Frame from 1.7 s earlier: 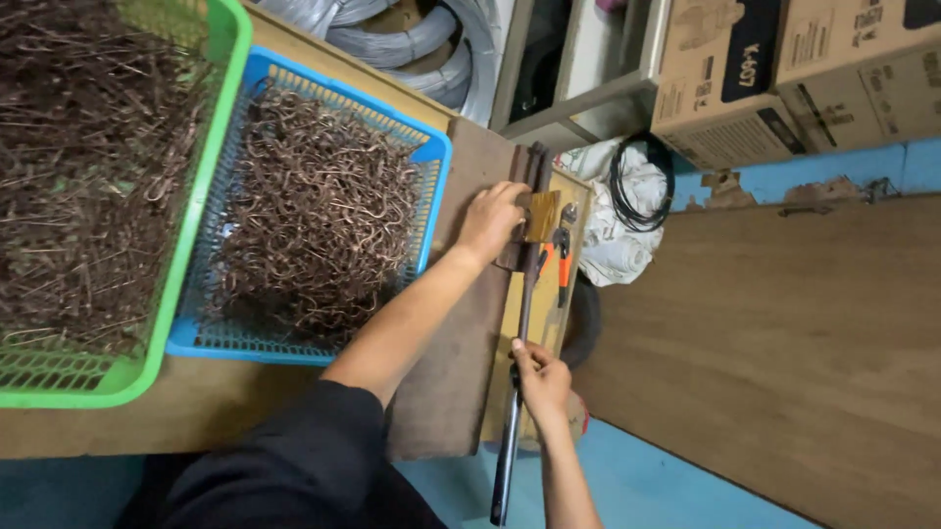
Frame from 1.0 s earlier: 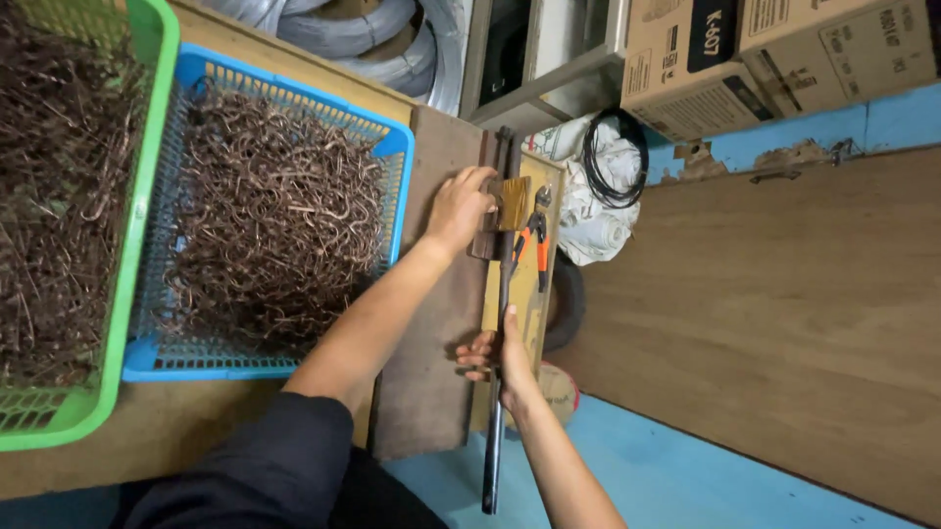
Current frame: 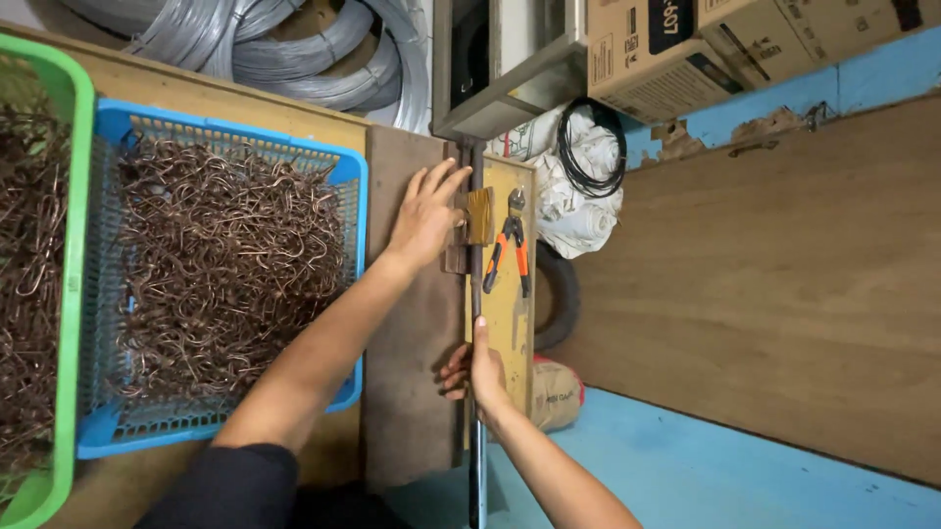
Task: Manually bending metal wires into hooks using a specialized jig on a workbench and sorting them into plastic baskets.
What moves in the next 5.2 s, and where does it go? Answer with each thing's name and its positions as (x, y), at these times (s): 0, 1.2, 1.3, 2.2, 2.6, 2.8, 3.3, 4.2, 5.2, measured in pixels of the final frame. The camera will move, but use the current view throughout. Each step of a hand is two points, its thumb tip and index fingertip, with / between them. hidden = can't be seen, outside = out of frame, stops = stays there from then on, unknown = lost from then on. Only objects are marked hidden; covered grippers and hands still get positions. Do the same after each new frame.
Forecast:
long metal jig lever: (476, 332) (473, 320) (474, 320) (472, 326) (492, 318) (523, 306) (516, 307) (478, 317) (469, 330)
copper-colored wire piece: hidden hidden hidden hidden (463, 227) (462, 240) (465, 245) (405, 339) hidden
left hand: (463, 225)/(463, 222) (463, 217)/(465, 211) (462, 222)/(463, 214) (460, 230)/(460, 221) (460, 231)/(465, 226) (458, 245)/(462, 239) (457, 242)/(459, 237) (385, 344)/(380, 338) (199, 353)/(201, 347)
right hand: (484, 319)/(449, 366) (478, 313)/(449, 365) (478, 315)/(450, 365) (464, 332)/(478, 336) (492, 331)/(504, 332) (522, 315)/(531, 314) (516, 324)/(525, 323) (471, 323)/(485, 325) (250, 330)/(227, 311)

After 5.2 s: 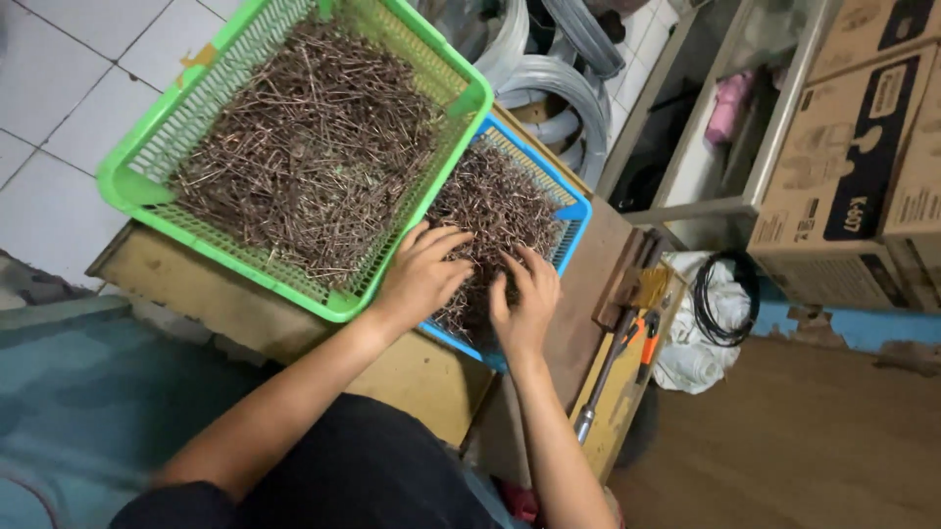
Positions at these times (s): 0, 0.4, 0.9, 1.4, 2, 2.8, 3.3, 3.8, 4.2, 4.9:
long metal jig lever: (606, 370) (606, 370) (606, 370) (606, 370) (606, 370) (606, 370) (606, 370) (602, 374) (605, 377) (655, 377)
copper-colored wire piece: hidden hidden hidden (383, 205) (370, 200) (454, 247) (562, 291) (627, 291) stops
left hand: (469, 273)/(468, 271) (324, 231)/(319, 203) (318, 210)/(318, 202) (338, 191)/(330, 173) (345, 205)/(357, 196) (444, 257)/(452, 251) (553, 284)/(555, 282) (609, 285)/(613, 282) stops
right hand: (500, 276)/(503, 255) (352, 226)/(336, 196) (348, 236)/(346, 227) (397, 199)/(397, 198) (384, 196)/(382, 197) (470, 237)/(480, 218) (580, 296)/(564, 296) (597, 358)/(607, 367) (595, 370)/(606, 383) (641, 378)/(650, 387)

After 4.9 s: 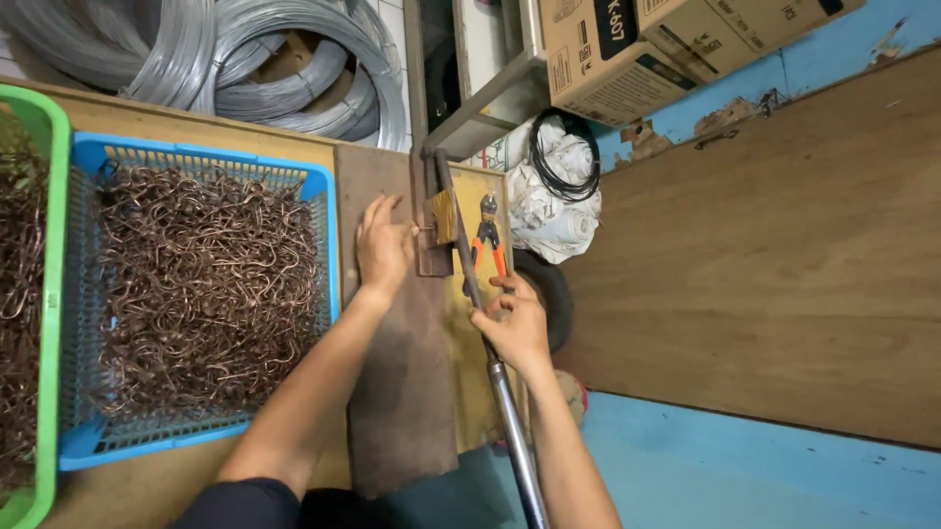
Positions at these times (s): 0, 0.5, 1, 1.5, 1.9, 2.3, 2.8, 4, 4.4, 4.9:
long metal jig lever: (481, 313) (459, 327) (459, 336) (460, 330) (454, 325) (453, 326) (451, 325) (456, 331) (456, 324) (509, 289)
left hand: (414, 233)/(414, 229) (429, 227)/(428, 227) (432, 226)/(428, 236) (435, 231)/(432, 228) (433, 226)/(429, 228) (433, 225)/(433, 223) (432, 220)/(433, 216) (435, 235)/(427, 215) (431, 235)/(431, 226) (426, 248)/(427, 243)
right hand: (473, 318)/(487, 320) (450, 326)/(469, 332) (464, 308)/(425, 339) (467, 295)/(459, 349) (460, 301)/(447, 349) (457, 306)/(443, 351) (457, 305)/(442, 350) (451, 316)/(448, 342) (452, 330)/(466, 335) (501, 282)/(509, 289)

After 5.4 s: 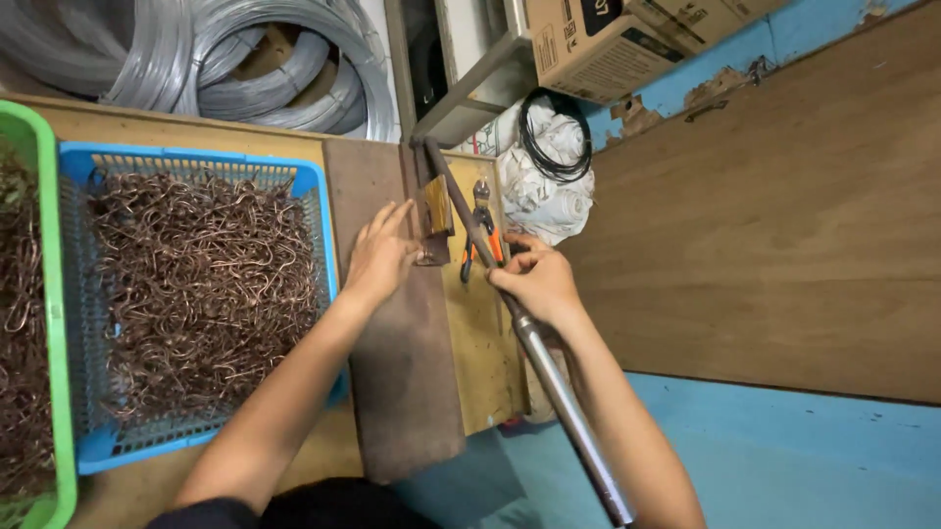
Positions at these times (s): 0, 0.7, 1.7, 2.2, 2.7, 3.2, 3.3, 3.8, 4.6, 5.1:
long metal jig lever: (500, 279) (452, 317) stops
copper-colored wire piece: (426, 257) (356, 272) (212, 302) hidden hidden hidden hidden hidden hidden hidden
copper-colored wire piece: hidden hidden hidden hidden hidden outside outside (32, 363) (382, 236) (411, 221)
left hand: (420, 258)/(421, 256) (338, 277)/(340, 273) (191, 316)/(194, 308) (25, 394)/(33, 384) outside outside outside outside (353, 245)/(356, 240) (391, 228)/(389, 225)
right hand: (493, 279)/(502, 282) (447, 313)/(460, 311) (234, 298)/(245, 282) (85, 325)/(84, 316) outside outside outside (75, 331)/(95, 332) (455, 267)/(466, 262) (441, 309)/(453, 311)

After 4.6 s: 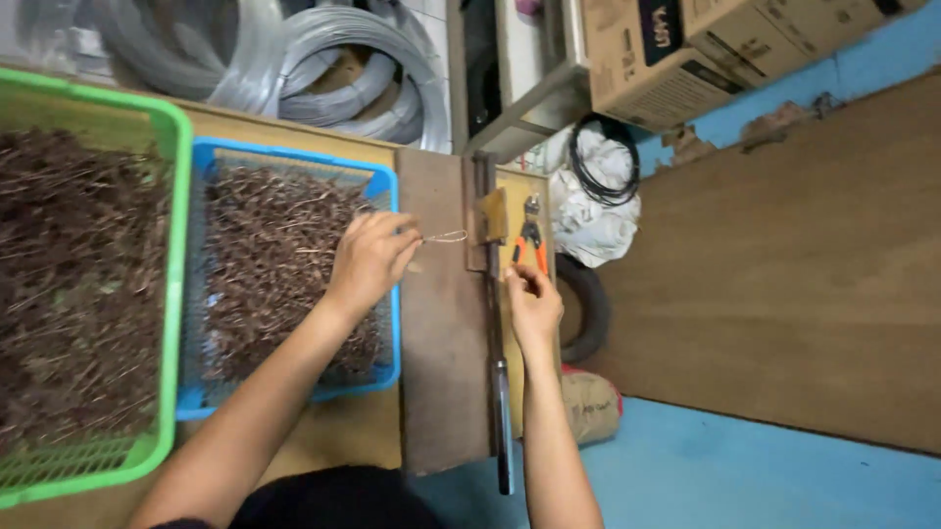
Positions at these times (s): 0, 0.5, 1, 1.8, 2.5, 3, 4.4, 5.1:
long metal jig lever: (497, 323) (496, 319) (516, 315) (542, 299) (531, 311) (514, 317) (505, 317) (503, 317)
copper-colored wire piece: (444, 237) (468, 227) (462, 228) (473, 231) (480, 229) (485, 223) hidden hidden
left hand: (418, 243)/(421, 238) (448, 232)/(447, 229) (446, 234)/(442, 230) (458, 235)/(453, 234) (470, 231)/(468, 229) (481, 227)/(477, 224) stops
right hand: (506, 272)/(516, 270) (486, 313)/(498, 316) (505, 313)/(520, 315) (533, 299)/(545, 295) (521, 312)/(533, 310) (502, 314)/(517, 313) (511, 289)/(498, 335) (506, 293)/(494, 334)

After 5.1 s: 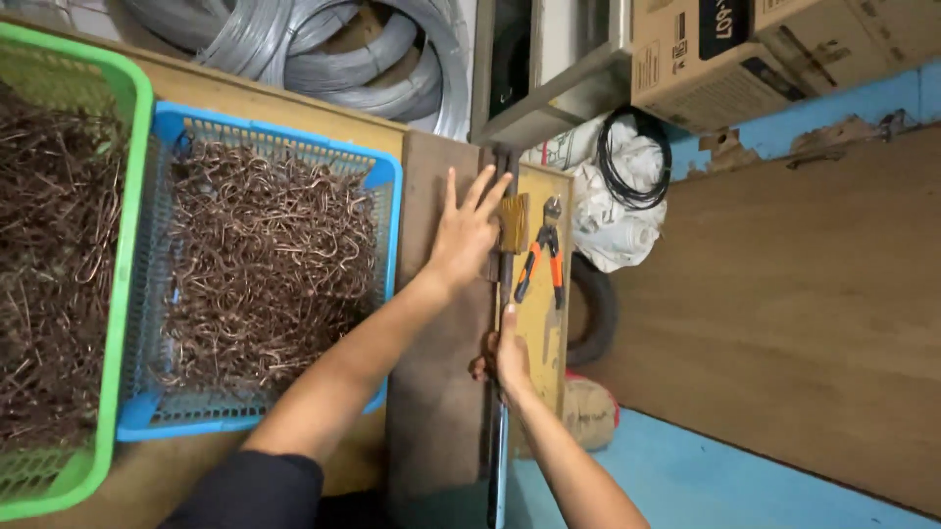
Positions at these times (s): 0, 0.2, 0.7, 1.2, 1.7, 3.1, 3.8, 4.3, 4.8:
long metal jig lever: (503, 336) (501, 336) (502, 335) (531, 327) (558, 313) (503, 332) (493, 344) stops
copper-colored wire piece: hidden hidden hidden hidden (495, 245) (484, 263) (362, 349) hidden hidden
left hand: (494, 229)/(494, 226) (491, 228)/(497, 222) (494, 227)/(497, 212) (492, 238)/(491, 233) (490, 247)/(495, 246) (466, 270)/(466, 262) (343, 364)/(350, 361) (214, 320)/(221, 317) (52, 358)/(53, 354)
right hand: (509, 307)/(490, 351) (512, 307)/(490, 352) (496, 317)/(501, 326) (524, 323)/(540, 328) (550, 309)/(562, 311) (496, 322)/(510, 327) (381, 353)/(378, 330) (228, 315)/(227, 308) (62, 306)/(60, 290)

